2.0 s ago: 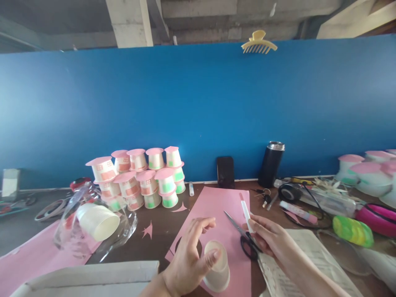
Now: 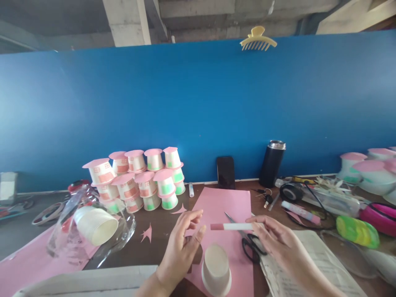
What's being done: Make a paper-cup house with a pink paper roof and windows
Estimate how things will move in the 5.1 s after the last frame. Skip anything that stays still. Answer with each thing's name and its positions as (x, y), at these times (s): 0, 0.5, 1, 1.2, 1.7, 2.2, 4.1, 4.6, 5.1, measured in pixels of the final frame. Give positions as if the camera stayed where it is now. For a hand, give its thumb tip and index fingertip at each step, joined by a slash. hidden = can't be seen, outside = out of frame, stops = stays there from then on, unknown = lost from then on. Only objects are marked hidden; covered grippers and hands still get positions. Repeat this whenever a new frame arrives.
white paper cup: (216, 269) (216, 269) (216, 269) (216, 269) (216, 269) (216, 269) hidden hidden (221, 223)
white marker with pink tip: (238, 226) (249, 239) (289, 237) (310, 224) (280, 228) (274, 228) hidden hidden (271, 242)
pink marker cap: (217, 227) (219, 242) (205, 241) (200, 240) (191, 240) hidden hidden (193, 244) (193, 244)
left hand: (202, 228)/(202, 214) (216, 246)/(223, 240) (217, 252)/(222, 241) (190, 220)/(193, 216) (190, 240)/(196, 243) outside/(216, 237) (209, 221)/(215, 243) unknown
right hand: (253, 222)/(247, 224) (253, 244)/(243, 233) (280, 233)/(268, 228) (287, 219)/(275, 212) (258, 225)/(250, 223) (256, 227)/(248, 226) unknown

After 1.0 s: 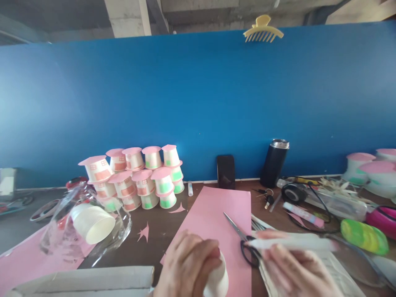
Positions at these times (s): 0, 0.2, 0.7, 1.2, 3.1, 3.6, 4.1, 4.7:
white paper cup: (218, 277) (218, 277) (218, 277) (213, 274) hidden hidden (218, 226) (228, 247)
white marker with pink tip: (292, 244) (316, 230) (282, 233) (275, 233) hidden hidden (272, 247) (260, 243)
pink marker cap: (201, 243) (196, 243) (188, 241) hidden hidden (189, 246) stops
left hand: (214, 256)/(219, 245) (187, 220)/(190, 216) (187, 241)/(193, 244) outside/(213, 239) (206, 223)/(212, 245) unknown
right hand: (282, 239)/(268, 232) (290, 223)/(277, 215) (259, 229)/(250, 225) (256, 231)/(248, 228) unknown

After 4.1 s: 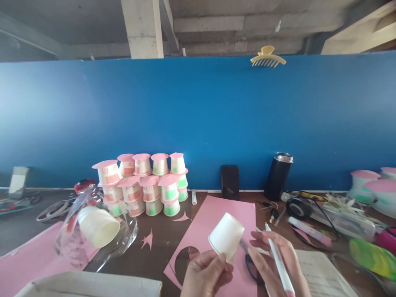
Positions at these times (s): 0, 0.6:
white paper cup: (226, 236) (237, 258)
white marker with pink tip: (279, 262) (266, 257)
left hand: (226, 250)/(226, 260) (229, 261)/(239, 256)
right hand: (257, 250)/(263, 236) (251, 248)/(248, 235)

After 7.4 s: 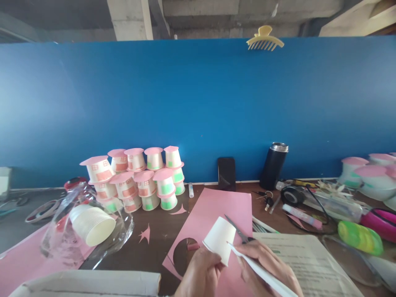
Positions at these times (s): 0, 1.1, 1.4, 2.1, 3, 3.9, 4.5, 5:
left hand: (220, 253)/(219, 243) (232, 258)/(236, 246) (232, 253)/(236, 242) (231, 256)/(237, 242) (234, 257)/(239, 247) (238, 261)/(239, 247) (237, 260)/(239, 254) (238, 259)/(239, 253)

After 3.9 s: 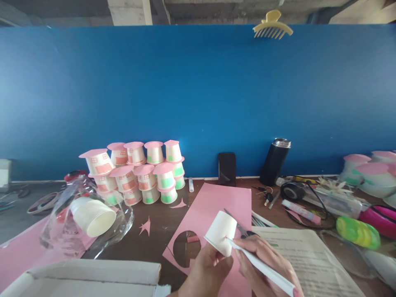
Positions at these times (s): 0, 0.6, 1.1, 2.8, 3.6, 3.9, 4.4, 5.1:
left hand: (238, 253)/(238, 240) (236, 252)/(238, 247) (237, 251)/(238, 246) (235, 250)/(236, 230) (236, 256)/(241, 237) (236, 256)/(242, 239) stops

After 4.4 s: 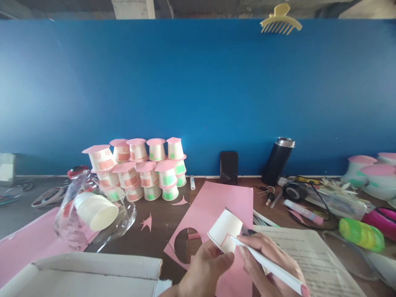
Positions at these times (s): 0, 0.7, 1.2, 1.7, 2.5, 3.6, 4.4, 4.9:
left hand: (238, 253)/(244, 238) (241, 253)/(247, 238) (239, 251)/(244, 237) (238, 249)/(244, 237) (232, 248)/(236, 242) (227, 244)/(232, 235) (225, 242)/(227, 235) (224, 242)/(225, 231)

